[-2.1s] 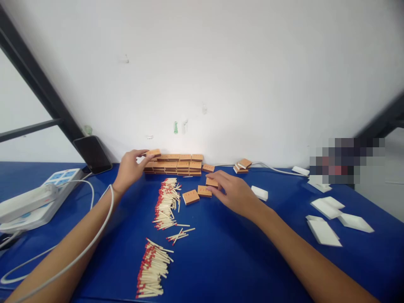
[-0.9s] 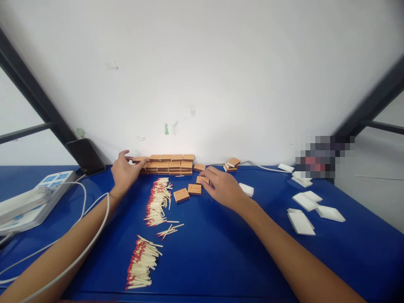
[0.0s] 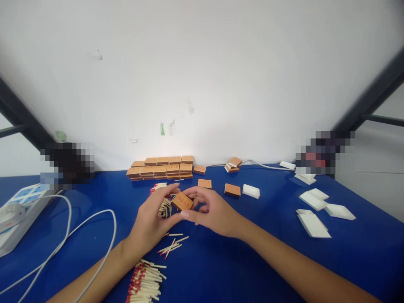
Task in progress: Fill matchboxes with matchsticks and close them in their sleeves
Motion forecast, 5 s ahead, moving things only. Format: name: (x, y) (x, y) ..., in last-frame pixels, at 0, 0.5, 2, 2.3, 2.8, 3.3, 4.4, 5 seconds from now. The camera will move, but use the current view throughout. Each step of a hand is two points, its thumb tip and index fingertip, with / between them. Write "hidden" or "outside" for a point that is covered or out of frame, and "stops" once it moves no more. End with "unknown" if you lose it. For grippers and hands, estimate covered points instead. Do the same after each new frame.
orange matchbox: (183, 201) (185, 200) (188, 192) (188, 193) (182, 200) (183, 200) (139, 162) (139, 161)
red-tipped matchstick: hidden hidden (173, 193) (173, 193) (179, 191) hidden (202, 177) (202, 176)
left hand: (186, 212)/(178, 184) (188, 215)/(180, 186) (172, 195)/(174, 194) (172, 194)/(173, 195) (179, 200)/(180, 190) (179, 201)/(181, 186) (141, 165)/(137, 160) (136, 164)/(132, 161)
right hand: (181, 215)/(180, 198) (187, 199)/(184, 192) (192, 188)/(196, 189) (192, 188)/(195, 190) (188, 197)/(188, 188) (187, 196)/(179, 188) (201, 177)/(199, 177) (201, 178)/(199, 180)

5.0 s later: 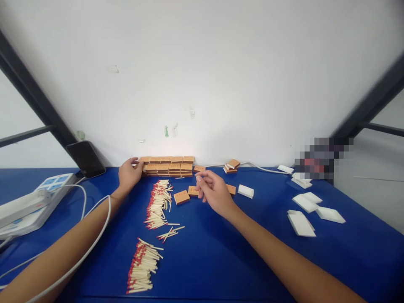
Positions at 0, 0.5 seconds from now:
left hand: (142, 162)/(138, 159) (128, 157)/(109, 149)

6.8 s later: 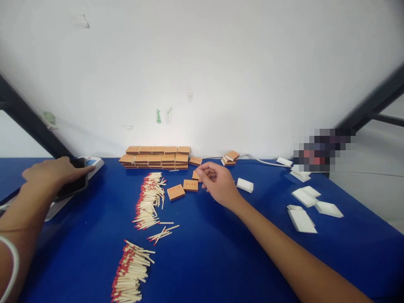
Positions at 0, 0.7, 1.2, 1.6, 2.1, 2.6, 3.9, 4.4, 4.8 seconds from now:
white and blue power strip: (63, 194) (53, 193) stops
white matchbox tray: (245, 185) (245, 185) (245, 185) (245, 185) (245, 185) hidden (179, 199) (173, 183) (173, 183)
left hand: (102, 162)/(67, 170) (166, 183)/(167, 180) (151, 177)/(150, 177) (158, 185)/(160, 183) (161, 189)/(161, 181) (162, 190)/(164, 182) (170, 207)/(171, 193) (165, 193)/(166, 178) (165, 194)/(165, 176)
right hand: (198, 170)/(197, 174) (202, 172)/(201, 175) (196, 181)/(192, 184) (195, 187)/(186, 183) (192, 191)/(188, 183) (213, 168)/(216, 170) (178, 204)/(170, 194) (180, 225)/(179, 226) (175, 223)/(175, 224)

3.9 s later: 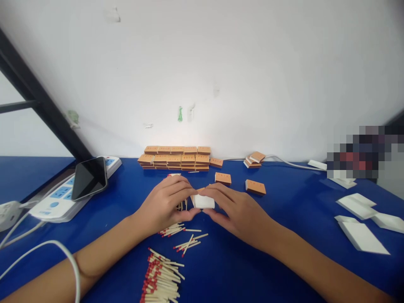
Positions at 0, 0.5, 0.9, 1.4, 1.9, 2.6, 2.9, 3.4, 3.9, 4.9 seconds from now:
white matchbox tray: (204, 201) (197, 184) (197, 184) (197, 184) (202, 196) (203, 199) (204, 198) (203, 197) (204, 198) (202, 190)
pair of red-tipped matchsticks: (197, 233) (197, 233) (192, 229) (194, 228) (204, 194) (204, 200) (205, 200) (204, 199) (205, 202) hidden
left hand: (199, 210)/(200, 194) (193, 194)/(194, 176) (193, 195)/(193, 175) (192, 195)/(194, 175) (198, 204)/(203, 183) (202, 209)/(204, 188) (202, 208)/(203, 187) (201, 207)/(201, 184) (201, 207)/(202, 186) (199, 199)/(197, 178)
right hand: (209, 207)/(199, 195) (210, 232)/(210, 233) (204, 229)/(204, 230) (203, 219)/(205, 224) (216, 191)/(216, 195) (213, 199)/(212, 202) (214, 198)/(214, 202) (214, 195)/(214, 201) (213, 197)/(214, 202) (209, 209)/(205, 210)

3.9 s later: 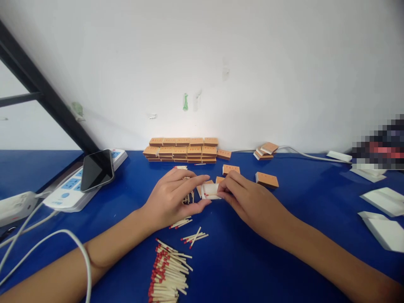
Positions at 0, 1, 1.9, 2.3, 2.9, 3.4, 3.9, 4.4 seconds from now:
white matchbox tray: (211, 191) (209, 183) (206, 179) (212, 187) (207, 181) (207, 179) (204, 177) (213, 185)
small bunch of red-tipped matchsticks: (194, 237) (194, 237) (212, 186) (212, 187) hidden hidden hidden hidden
red-tipped matchstick: hidden hidden (209, 217) (209, 217) (209, 217) (203, 212) (210, 192) (214, 185)
left hand: (209, 201)/(209, 179) (206, 192)/(204, 170) (204, 189)/(201, 167) (208, 198)/(206, 176) (203, 189)/(201, 169) (203, 188)/(201, 168) (202, 186)/(198, 167) (208, 197)/(207, 175)
right hand: (221, 191)/(222, 196) (217, 202)/(213, 203) (222, 185)/(225, 193) (225, 185)/(222, 189) (219, 210)/(217, 212) (213, 210)/(209, 208) (222, 189)/(223, 194) (227, 183)/(226, 187)

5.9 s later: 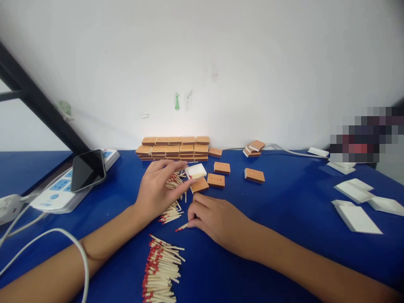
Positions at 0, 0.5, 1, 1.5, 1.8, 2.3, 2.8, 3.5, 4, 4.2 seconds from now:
white matchbox tray: (196, 172) (206, 187) (187, 160) (179, 155) (179, 155) (177, 152) (180, 156) (198, 175) (205, 185) (205, 186)
red-tipped matchstick: (182, 227) (207, 182) hidden hidden hidden hidden hidden hidden hidden hidden
red-tipped matchstick: hidden hidden hidden hidden hidden (187, 193) (186, 194) (208, 176) (207, 183) (207, 184)
left hand: (193, 180)/(188, 166) (203, 197)/(202, 176) (185, 170)/(176, 157) (179, 163)/(168, 151) (178, 164)/(168, 153) (176, 162)/(167, 151) (178, 164)/(169, 153) (196, 186)/(193, 164) (202, 193)/(203, 171) (202, 194)/(203, 172)
right hand: (188, 220)/(193, 221) (211, 180)/(213, 183) (209, 172)/(204, 173) (197, 165)/(191, 163) (194, 165)/(194, 166) (192, 190)/(193, 195) (190, 197)/(191, 200) (217, 175)/(218, 182) (212, 181)/(212, 186) (210, 181)/(209, 185)

